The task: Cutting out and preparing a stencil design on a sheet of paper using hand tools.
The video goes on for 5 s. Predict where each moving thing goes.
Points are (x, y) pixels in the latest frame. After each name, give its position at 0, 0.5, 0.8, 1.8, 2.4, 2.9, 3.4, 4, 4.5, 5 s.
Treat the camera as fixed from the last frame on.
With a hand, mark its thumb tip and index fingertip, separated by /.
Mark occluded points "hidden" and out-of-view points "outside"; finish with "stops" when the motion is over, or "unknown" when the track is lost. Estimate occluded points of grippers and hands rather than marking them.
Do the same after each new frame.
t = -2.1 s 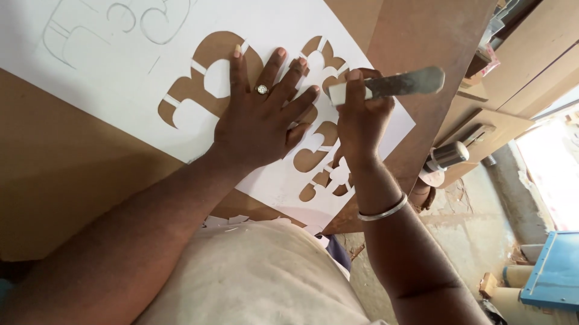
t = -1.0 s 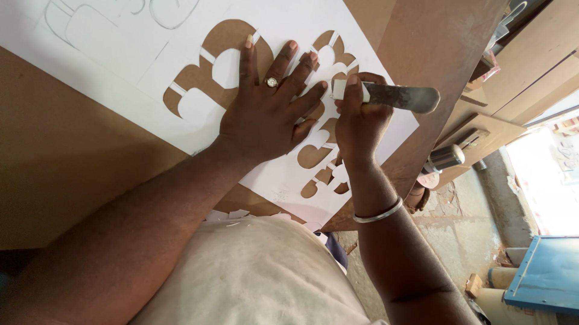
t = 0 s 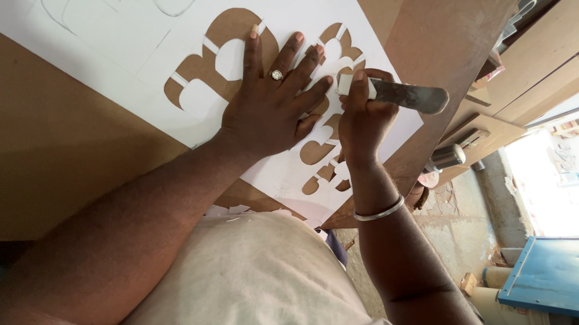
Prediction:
white paper stencil sheet: (237, 65) (237, 65) (237, 65) (237, 65) (239, 68) (267, 81) (279, 105) stops
metal cutting knife with taped blade: (393, 93) (395, 90) (393, 90) (384, 97) (384, 104) (401, 111) (399, 85) (397, 80) (388, 83) (387, 86)
left hand: (322, 112)/(323, 80) (320, 111)/(323, 81) (319, 110)/(323, 81) (317, 120)/(323, 84) (315, 122)/(323, 88) (307, 116)/(326, 80) (302, 97)/(325, 69) stops
right hand: (360, 73)/(357, 78) (359, 71)/(356, 76) (357, 73)/(355, 77) (348, 83)/(348, 84) (348, 91)/(350, 91) (362, 98)/(361, 96) (360, 72)/(356, 76) (356, 66)/(354, 72) (347, 73)/(349, 78) (349, 79)/(349, 80)

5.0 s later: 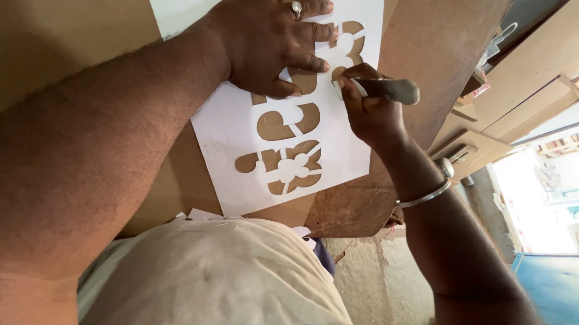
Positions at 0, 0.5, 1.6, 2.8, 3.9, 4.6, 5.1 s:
white paper stencil sheet: (273, 101) (273, 101) (233, 59) (236, 70) (234, 68) (255, 83) (250, 88)
metal cutting knife with taped blade: (377, 88) (379, 90) (382, 102) (373, 96) (389, 112) (395, 134) (393, 139)
left hand: (298, 94)/(320, 66) (295, 94)/(320, 65) (302, 120)/(308, 84) (302, 117)/(307, 84) (295, 123)/(307, 86) (275, 93)/(303, 63) (281, 101)/(300, 74)
right hand: (341, 80)/(341, 82) (342, 85)/(341, 82) (348, 81)/(345, 83) (337, 80)/(337, 86) (354, 93)/(354, 89) (367, 119)/(360, 113) (367, 130)/(354, 135)

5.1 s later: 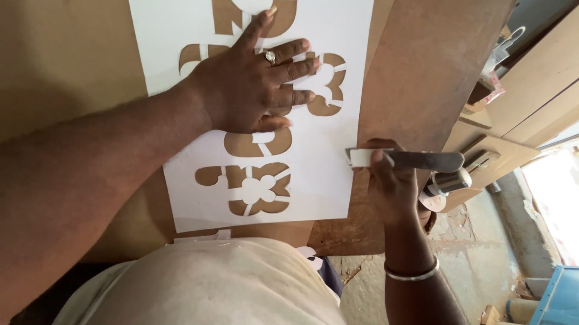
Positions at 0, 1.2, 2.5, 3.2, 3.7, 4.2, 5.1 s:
white paper stencil sheet: (255, 113) (265, 97) (269, 98) (269, 98) (269, 98) (275, 91) (290, 74)
metal cutting knife with taped blade: (405, 160) (354, 205) (378, 132) (371, 135) (365, 140) (402, 143) (397, 166)
left hand: (286, 125)/(304, 96) (302, 158)/(315, 120) (310, 146)/(312, 110) (308, 148)/(311, 110) (307, 149)/(316, 109) (307, 151)/(316, 112) (306, 155)/(310, 123)
right hand: (377, 152)/(364, 156) (331, 184)/(330, 174) (347, 112)/(343, 113) (339, 115)/(337, 115) (337, 123)/(335, 120) (372, 126)/(370, 121) (378, 151)/(362, 142)

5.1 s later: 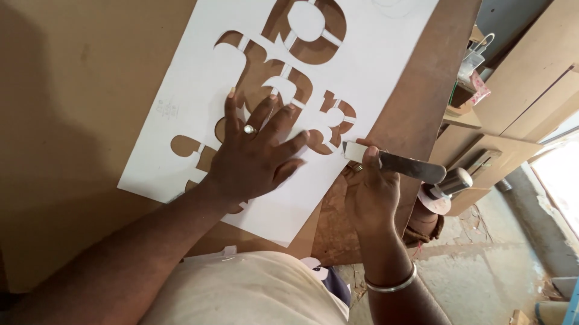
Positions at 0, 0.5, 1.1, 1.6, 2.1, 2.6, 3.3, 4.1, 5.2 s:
white paper stencil sheet: (282, 90) (285, 88) (296, 71) (286, 69) (277, 65) (218, 113) (226, 119) (227, 125) (227, 125)
metal cutting knife with taped blade: (394, 162) (381, 172) (376, 174) (381, 168) (398, 150) (370, 162) (380, 153) (352, 123) (344, 124)
left hand: (305, 162)/(305, 132) (303, 171)/(304, 142) (242, 81)/(222, 48) (201, 51)/(184, 37) (175, 34)/(164, 15) (113, 12)/(109, 5) (278, 167)/(278, 127) (286, 171)/(287, 128) (287, 172)/(287, 129)
right hand: (373, 150)/(357, 144) (361, 162)/(349, 159) (356, 163)/(342, 159) (357, 157)/(345, 156) (377, 139)/(363, 139) (344, 148)/(335, 143) (362, 131)/(358, 120) (324, 112)/(321, 112) (314, 119)/(313, 124)

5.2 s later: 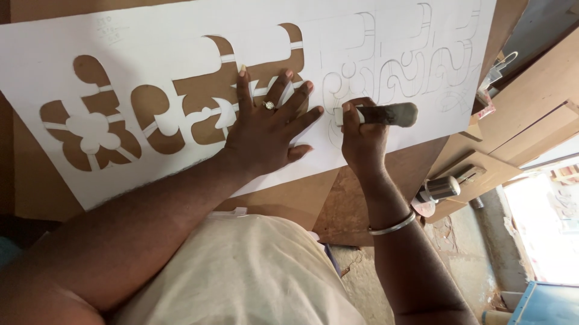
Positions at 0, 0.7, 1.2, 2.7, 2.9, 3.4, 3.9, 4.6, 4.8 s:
white paper stencil sheet: (262, 94) (262, 94) (262, 94) (267, 64) (258, 59) (240, 59) stops
metal cutting knife with taped blade: (375, 115) (390, 115) (384, 111) (367, 159) (359, 138) (360, 97) (358, 94) (354, 99) (353, 97)
left hand: (309, 151)/(320, 109) (311, 151)/(323, 108) (312, 151)/(323, 108) (248, 105)/(277, 72) (290, 112)/(300, 75) (299, 82)/(301, 52) (300, 85)/(299, 52) stops
right hand: (346, 104)/(343, 110) (362, 101)/(358, 102) (358, 95)/(355, 98) (339, 145)/(337, 140) (331, 124)/(329, 121) (332, 84)/(328, 85) (328, 79)/(326, 81) (320, 94)/(321, 98) (318, 94)/(319, 101)

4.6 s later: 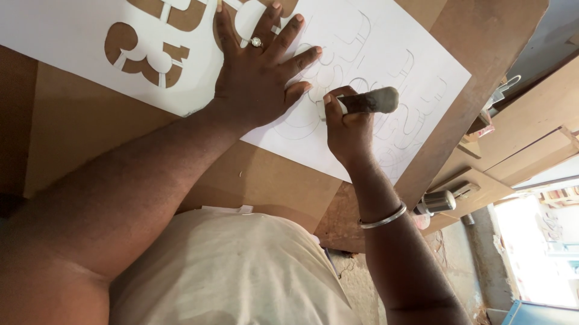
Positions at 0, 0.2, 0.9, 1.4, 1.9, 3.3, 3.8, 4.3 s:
metal cutting knife with taped blade: (360, 103) (360, 102) (369, 101) (370, 92) (367, 108) (372, 77) (370, 72) (368, 74)
left hand: (311, 88)/(312, 53) (310, 89)/(312, 52) (311, 87)/(312, 53) (310, 87)/(314, 54) (311, 86)/(313, 52) (306, 74)/(309, 43) stops
right hand: (328, 96)/(328, 100) (325, 96)/(326, 104) (341, 86)/(337, 89) (339, 84)/(336, 90) (333, 100)/(333, 104) (338, 65)/(336, 70) (334, 64)/(335, 73) (333, 72)/(333, 78)

